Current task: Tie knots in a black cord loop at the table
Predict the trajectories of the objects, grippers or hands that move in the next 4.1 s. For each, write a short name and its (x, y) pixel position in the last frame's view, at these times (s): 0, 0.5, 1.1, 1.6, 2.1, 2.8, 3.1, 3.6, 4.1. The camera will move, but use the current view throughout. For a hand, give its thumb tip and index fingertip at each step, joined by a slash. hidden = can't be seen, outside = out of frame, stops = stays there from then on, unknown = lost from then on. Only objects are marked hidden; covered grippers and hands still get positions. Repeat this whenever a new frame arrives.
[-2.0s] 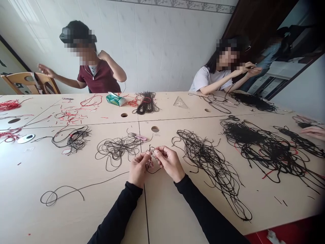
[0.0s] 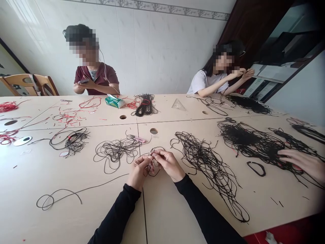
left hand: (152, 156)/(152, 163) (155, 157)/(153, 163) (155, 158)/(154, 165) (154, 160)/(154, 163) (153, 160)/(154, 162) (156, 160)/(156, 165) (152, 155)/(152, 159) (151, 155)/(151, 160) (148, 152)/(151, 154)
right hand: (153, 154)/(151, 158) (155, 154)/(158, 151) (151, 158)/(149, 159) (154, 160)/(149, 159) (154, 160)/(149, 158) (155, 158)/(153, 158) (156, 154)/(155, 152) (152, 154)/(151, 156) (153, 152)/(153, 156)

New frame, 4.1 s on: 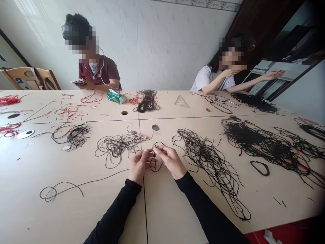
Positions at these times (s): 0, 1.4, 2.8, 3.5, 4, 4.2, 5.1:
left hand: (149, 148)/(152, 150) (150, 148)/(152, 152) (157, 154)/(155, 156) (156, 153)/(155, 156) (155, 153)/(155, 157) (156, 153)/(155, 156) (153, 151)/(154, 155)
right hand: (155, 148)/(154, 152) (157, 150)/(156, 154) (157, 154)/(157, 157) stops

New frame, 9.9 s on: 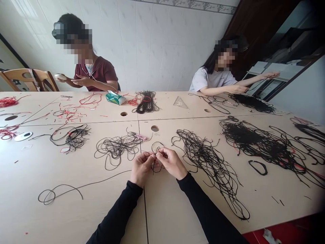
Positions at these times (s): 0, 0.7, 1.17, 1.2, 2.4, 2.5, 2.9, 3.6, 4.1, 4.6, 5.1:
left hand: (156, 155)/(155, 156) (155, 154)/(154, 153) (155, 154)/(154, 152) (155, 154)/(154, 152) (150, 151)/(149, 152) (151, 151)/(150, 152) (154, 152)/(154, 153) (150, 151)/(150, 153) (154, 153)/(152, 155) (158, 155)/(155, 159) (151, 151)/(152, 154)

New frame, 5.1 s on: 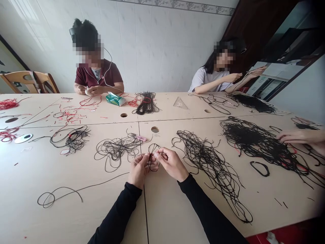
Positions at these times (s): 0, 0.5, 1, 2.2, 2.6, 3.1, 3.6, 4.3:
left hand: (151, 153)/(152, 156) (153, 154)/(150, 158) (145, 149)/(144, 154) (162, 159)/(157, 166) (154, 154)/(153, 161) (151, 153)/(152, 157) (153, 154)/(150, 159) (156, 155)/(154, 159)
right hand: (155, 154)/(156, 157) (155, 155)/(155, 158) (161, 146)/(159, 149) (162, 145)/(159, 144) (156, 152)/(154, 151) (153, 151)/(152, 154) (154, 152)/(153, 151) (157, 152)/(158, 154)

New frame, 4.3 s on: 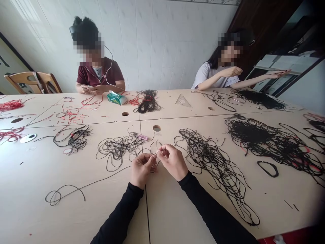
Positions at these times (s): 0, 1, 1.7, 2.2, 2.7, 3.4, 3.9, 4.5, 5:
black cord loop: (155, 155) (153, 154) (152, 154) (148, 155) (150, 153) (149, 154) (148, 154) (150, 155) (154, 156)
left hand: (157, 155)/(155, 159) (152, 153)/(152, 156) (149, 151)/(149, 154) (144, 150)/(144, 153) (145, 150)/(144, 152) (144, 149)/(147, 149) (142, 149)/(142, 149) (131, 146)/(130, 152) (148, 150)/(149, 151)

